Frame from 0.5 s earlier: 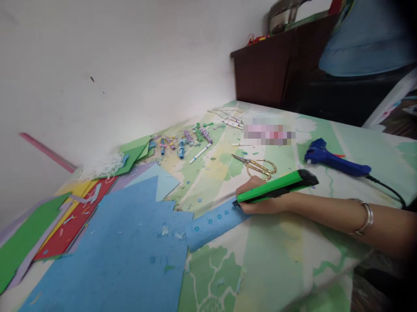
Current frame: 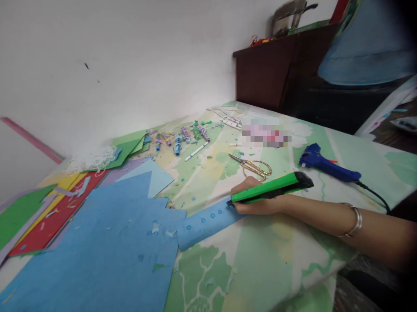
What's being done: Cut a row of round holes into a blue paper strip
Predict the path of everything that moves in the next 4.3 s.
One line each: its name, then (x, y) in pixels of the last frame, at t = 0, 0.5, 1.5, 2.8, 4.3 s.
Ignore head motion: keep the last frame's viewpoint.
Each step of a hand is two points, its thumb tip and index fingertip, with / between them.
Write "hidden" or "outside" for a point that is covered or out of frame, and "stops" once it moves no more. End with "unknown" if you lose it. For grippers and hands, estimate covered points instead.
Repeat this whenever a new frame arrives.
green utility knife: (270, 188) (269, 187) (269, 179) (270, 179) (287, 172)
blue paper strip with circles: (211, 221) (211, 221) (228, 233) (226, 234) (231, 210)
right hand: (238, 207)/(247, 207) (238, 208)/(248, 205) (240, 203)/(248, 203) (238, 204)/(248, 203) (244, 166)/(241, 170)

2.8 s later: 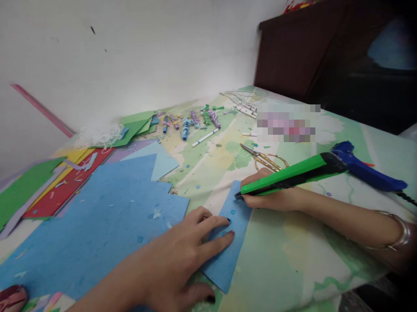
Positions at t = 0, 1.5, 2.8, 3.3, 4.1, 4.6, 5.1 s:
green utility knife: (291, 177) (317, 171) (256, 225) stops
blue paper strip with circles: (231, 230) (238, 205) (214, 204) (214, 200) (205, 236) stops
left hand: (216, 299)/(239, 238) (238, 258)/(243, 231) (217, 218)/(208, 185) (200, 201)/(197, 177) (205, 201)/(203, 203) (201, 204)/(200, 206) (202, 204)/(201, 207)
right hand: (247, 200)/(259, 200) (260, 159)/(255, 163) unknown

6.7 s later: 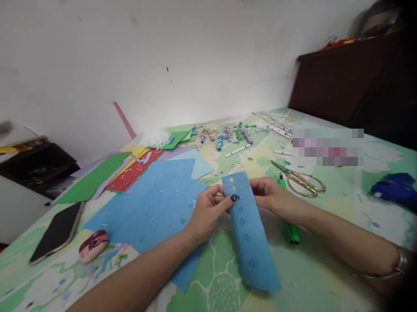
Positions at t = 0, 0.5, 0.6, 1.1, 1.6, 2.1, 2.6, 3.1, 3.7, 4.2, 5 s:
green utility knife: (291, 225) (291, 225) (291, 225) (291, 225) (291, 225) (287, 213) (286, 174) (293, 168) (281, 164) (287, 169) (300, 179)
blue paper strip with circles: (250, 228) (245, 222) (246, 225) (243, 223) (240, 220) (253, 216) (268, 215) stops
left hand: (238, 197)/(232, 199) (233, 192)/(232, 193) (234, 193)/(232, 195) (235, 193)/(234, 196) (229, 190)/(227, 200) (241, 199)/(234, 203) (253, 197)/(246, 203) (289, 272)/(276, 232) (265, 242)/(276, 228) (265, 239)/(276, 226) (265, 234)/(276, 220)
right hand: (240, 202)/(228, 194) (241, 197)/(238, 198) (241, 193)/(238, 195) (248, 182)/(250, 182) (266, 177)/(259, 179) (292, 190)/(280, 197) (294, 168)/(287, 162) (287, 165)/(270, 165) (271, 172)/(270, 170) (260, 186)/(256, 180) (265, 197)/(255, 198)

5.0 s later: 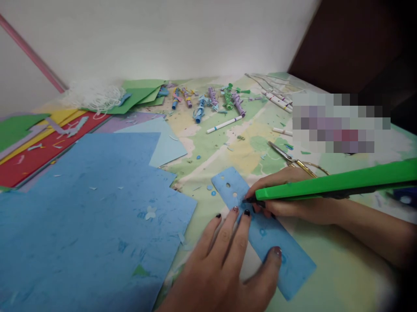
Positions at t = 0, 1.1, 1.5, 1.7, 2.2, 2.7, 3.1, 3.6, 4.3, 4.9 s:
green utility knife: (336, 185) (333, 192) (332, 193) (332, 193) (337, 198) (334, 193) (333, 196) (343, 180) (328, 185) (323, 195)
left hand: (259, 266)/(279, 247) (254, 264)/(278, 248) (254, 266)/(278, 250) (255, 265)/(278, 248) (258, 269)/(267, 240) (263, 259)/(264, 236) (270, 265)/(265, 237) (221, 177)/(220, 163) (228, 176)/(216, 184) (228, 176)/(217, 184)
right hand: (262, 204)/(248, 204) (264, 205)/(247, 205) (265, 205)/(248, 204) (265, 205)/(248, 205) (254, 203)/(268, 210) (250, 199)/(277, 213) (250, 199)/(276, 213) (254, 202)/(273, 213) (251, 204)/(270, 215) (251, 201)/(275, 212)

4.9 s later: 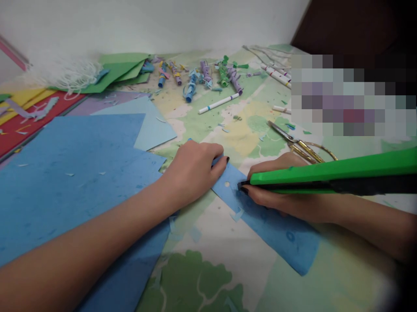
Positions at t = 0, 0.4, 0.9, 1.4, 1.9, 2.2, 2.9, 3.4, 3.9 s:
green utility knife: (336, 174) (337, 174) (336, 179) (345, 171) (339, 160) (340, 164) (351, 160) (345, 155) (340, 162)
blue paper strip with circles: (255, 211) (256, 211) (255, 210) (254, 201) (253, 200) (253, 200) (252, 201) (248, 198) (247, 198)
left hand: (222, 159)/(210, 169) (223, 160)/(211, 169) (223, 159)/(210, 169) (212, 170)/(194, 183) (231, 174)/(223, 171) (230, 174)/(223, 173) (229, 174)/(222, 174) (226, 180)/(223, 180) (227, 181)/(227, 181)

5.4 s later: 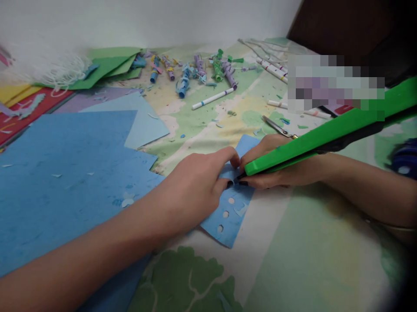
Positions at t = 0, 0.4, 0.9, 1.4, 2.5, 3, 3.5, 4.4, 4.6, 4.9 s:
green utility knife: (326, 136) (326, 137) (331, 134) (333, 138) (328, 152) (332, 148) (332, 140) (336, 146) (338, 145) (342, 146)
blue paper strip with circles: (235, 191) (235, 191) (235, 192) (235, 191) (237, 192) (237, 192) (241, 193) stops
left hand: (226, 180)/(235, 169) (226, 181)/(236, 168) (226, 181)/(235, 170) (225, 180)/(236, 169) (224, 183)/(237, 176) (225, 182)/(238, 175) (237, 198)/(236, 165) (235, 199)/(235, 163) (236, 199)/(235, 164) (236, 185)/(233, 162)
right hand: (247, 184)/(268, 184) (248, 183)/(264, 186) (249, 183)/(265, 187) (249, 185)/(265, 187) (248, 185)/(266, 190) (249, 184)/(269, 188) (248, 184)/(269, 188) (253, 183)/(277, 185) (253, 184)/(277, 185) (252, 181)/(271, 186)

